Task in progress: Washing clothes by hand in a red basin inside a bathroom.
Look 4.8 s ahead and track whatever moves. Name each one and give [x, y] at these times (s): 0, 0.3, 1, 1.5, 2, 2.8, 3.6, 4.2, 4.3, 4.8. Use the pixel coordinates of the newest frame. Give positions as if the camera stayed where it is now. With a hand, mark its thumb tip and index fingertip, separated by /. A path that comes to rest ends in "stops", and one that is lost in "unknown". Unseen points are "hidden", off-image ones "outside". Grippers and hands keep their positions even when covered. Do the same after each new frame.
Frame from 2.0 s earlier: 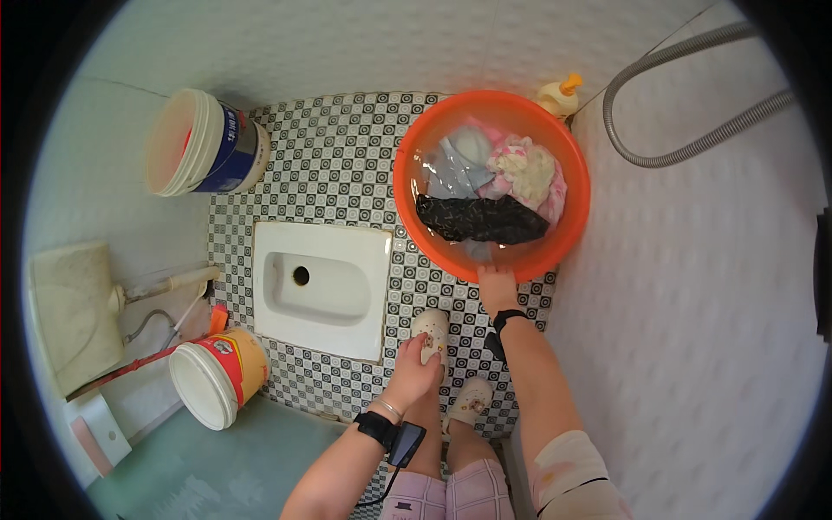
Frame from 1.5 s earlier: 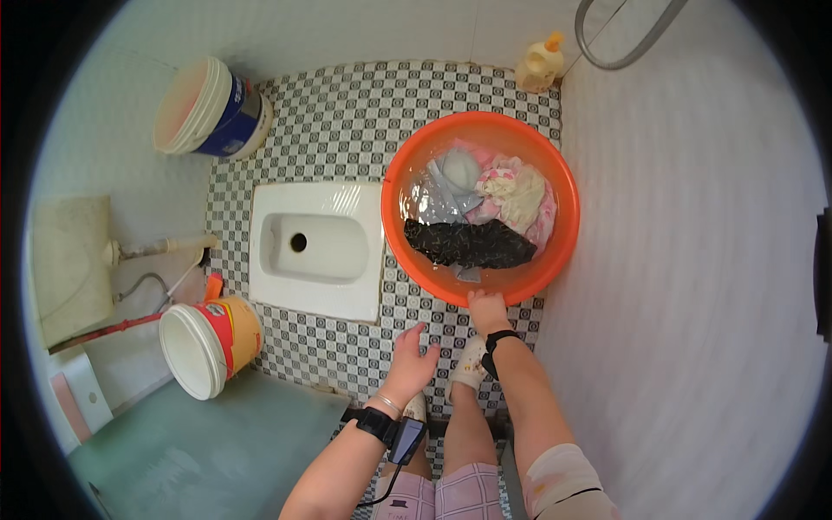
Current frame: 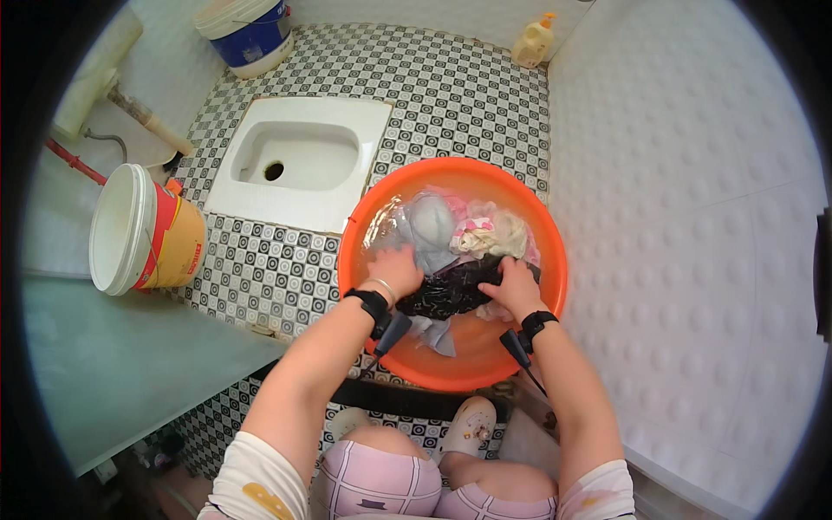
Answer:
bunch of wet pink, grey and black clothes: [459, 260] [467, 271] [460, 285] [449, 286] [463, 297] [464, 292] [465, 304] [472, 306] [466, 306] [470, 291]
left hand: [418, 276]/[408, 245] [443, 263]/[406, 224] [424, 334]/[432, 326] [421, 353]/[434, 339] [442, 292]/[428, 261] [444, 336]/[438, 318] [489, 313]/[475, 290] [456, 378]/[464, 335] [454, 378]/[458, 333] [447, 397]/[461, 327]
right hand: [485, 292]/[501, 260] [497, 287]/[516, 232] [490, 330]/[493, 304] [456, 293]/[429, 247] [477, 356]/[481, 342] [479, 344]/[472, 305] [479, 321]/[478, 312] [532, 332]/[541, 323] [534, 334]/[536, 329] [545, 319]/[546, 311]

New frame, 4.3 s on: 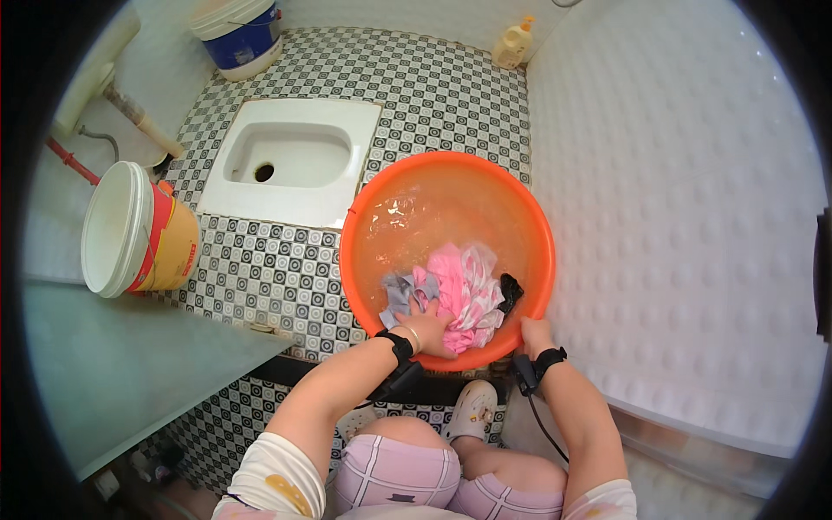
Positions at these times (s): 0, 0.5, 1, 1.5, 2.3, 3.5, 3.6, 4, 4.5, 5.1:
orange-red plastic basin: [447, 261] [446, 250] [438, 240] [434, 236] [426, 219] [407, 194] stops
bunch of wet pink, grey and black clothes: [452, 296] [449, 284] [448, 272] [444, 270] [434, 252] [393, 225] [389, 225] [377, 226] stops
left hand: [451, 360]/[451, 318] [448, 377]/[455, 310] [443, 357]/[456, 297] [436, 354]/[450, 294] [430, 334]/[439, 289] [417, 305]/[422, 269] stops
right hand: [521, 316]/[522, 312] [532, 298]/[532, 292] [535, 270]/[532, 264] [537, 261]/[530, 259] [536, 232]/[528, 230] [512, 172]/[510, 176] [512, 167]/[509, 173] [512, 165]/[509, 169] [508, 158]/[505, 162] [504, 155]/[501, 159]

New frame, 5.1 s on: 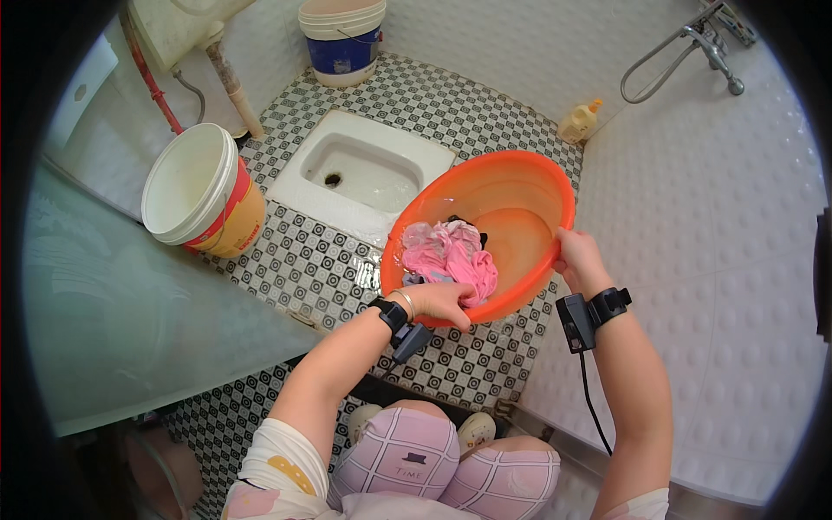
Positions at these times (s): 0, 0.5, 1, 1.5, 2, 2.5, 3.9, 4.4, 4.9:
orange-red plastic basin: [477, 239] [476, 237] [474, 236] [479, 240] [486, 280] [485, 286] [504, 293] stops
bunch of wet pink, grey and black clothes: [449, 259] [446, 256] [445, 257] [447, 256] [455, 274] [455, 279] [494, 311] stops
small jar of white detergent powder: hidden hidden hidden hidden hidden hidden [103, 398] [103, 398] [110, 418]
clear round jar lid: hidden hidden hidden hidden hidden hidden [115, 392] [115, 392] [122, 408]
left hand: [464, 328]/[468, 304] [458, 321]/[461, 300] [455, 319]/[457, 303] [459, 324]/[459, 302] [466, 351]/[465, 331] [407, 289]/[395, 260] outside/[294, 514] [116, 435]/[98, 422] [123, 429]/[104, 404]
right hand: [556, 228]/[553, 231] [555, 223]/[550, 227] [551, 218]/[544, 221] [560, 236]/[557, 238] [550, 334]/[547, 331] [456, 314]/[465, 264] outside [163, 505]/[153, 483] [185, 495]/[184, 474]

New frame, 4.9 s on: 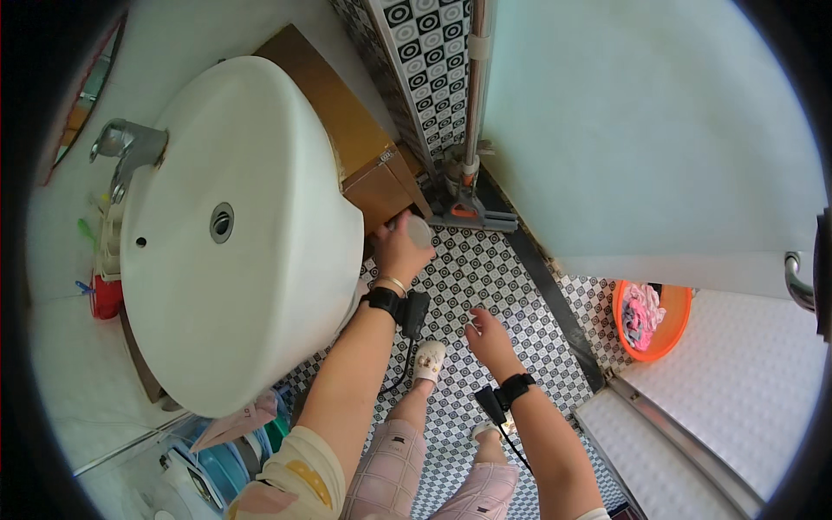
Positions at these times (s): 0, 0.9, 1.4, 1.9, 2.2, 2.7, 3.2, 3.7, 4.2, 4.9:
small jar of white detergent powder: [412, 234] [656, 449] [706, 420] [707, 394] [714, 385] [711, 380] [710, 376] [721, 370] [720, 373] [701, 390]
clear round jar lid: [417, 231] [650, 434] [699, 414] [705, 362] [706, 348] [708, 350] [699, 348] [701, 348] [703, 349] [688, 354]
left hand: [426, 251]/[405, 219] [665, 456]/[645, 425] [702, 439]/[714, 397] [723, 378]/[706, 355] [726, 363]/[709, 339] [725, 369]/[713, 334] [717, 367]/[705, 330] [718, 366]/[706, 329] [720, 369]/[708, 330] [706, 373]/[695, 333]
right hand: [464, 326]/[470, 309] [627, 456]/[661, 437] [678, 424]/[711, 405] [689, 402]/[715, 387] [700, 390]/[718, 382] [698, 385]/[714, 381] [698, 382]/[712, 378] [710, 373]/[722, 372] [708, 375]/[722, 377] [688, 395]/[703, 394]

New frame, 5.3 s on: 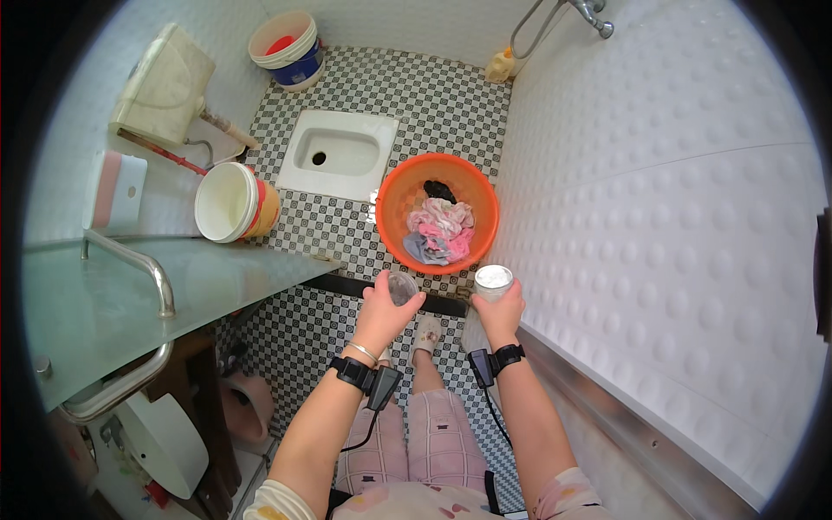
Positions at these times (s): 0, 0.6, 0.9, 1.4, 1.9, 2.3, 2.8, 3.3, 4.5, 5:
small jar of white detergent powder: [493, 282] [502, 268] [500, 241] [497, 220] [444, 294] [408, 327] [379, 397] [385, 462] [248, 424] [225, 393]
clear round jar lid: [402, 289] [407, 283] [404, 282] [400, 281] [407, 294] [397, 334] [371, 409] [378, 477] [243, 430] [224, 393]
right hand: [478, 295]/[514, 277] [485, 280]/[521, 264] [482, 255]/[517, 235] [477, 234]/[511, 213] [432, 310]/[457, 273] [402, 334]/[426, 300] [373, 403]/[397, 350] [385, 459]/[396, 419] [262, 424]/[245, 399] [234, 395]/[217, 372]

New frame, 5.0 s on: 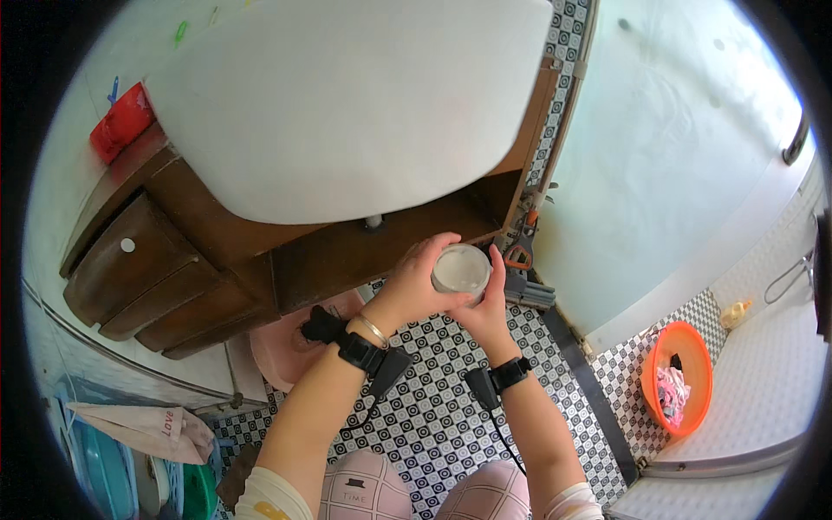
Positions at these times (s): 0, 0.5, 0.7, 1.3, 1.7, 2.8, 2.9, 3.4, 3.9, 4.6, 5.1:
small jar of white detergent powder: [462, 272] [460, 212] stops
clear round jar lid: [462, 269] [463, 199] stops
pink plastic basin: [302, 343] [302, 343] [302, 343] [325, 374] [327, 397] [308, 349] [305, 356] [298, 369] [336, 401] [288, 387] [281, 367]
black socks: [324, 325] [324, 325] [324, 325] [324, 325] [358, 384] [318, 362] [317, 367] [303, 370] [297, 370] [305, 368] [368, 355]
left hand: [466, 296]/[454, 232] [420, 322]/[404, 283] [380, 372]/[366, 340] [345, 414]/[343, 409] [363, 406]/[373, 380] [328, 395]/[317, 390] [324, 398]/[313, 393] [315, 403]/[303, 395] [312, 402]/[300, 396] [320, 402]/[309, 392] [373, 390]/[369, 372]
right hand: [443, 296]/[490, 245] [459, 260]/[489, 236] [405, 332]/[404, 309] [381, 422]/[365, 409] [375, 446]/[368, 442] [376, 385]/[368, 371] [372, 396]/[367, 384] [364, 413]/[349, 395] [388, 396]/[383, 384] [359, 426]/[335, 413] [395, 405]/[389, 386]

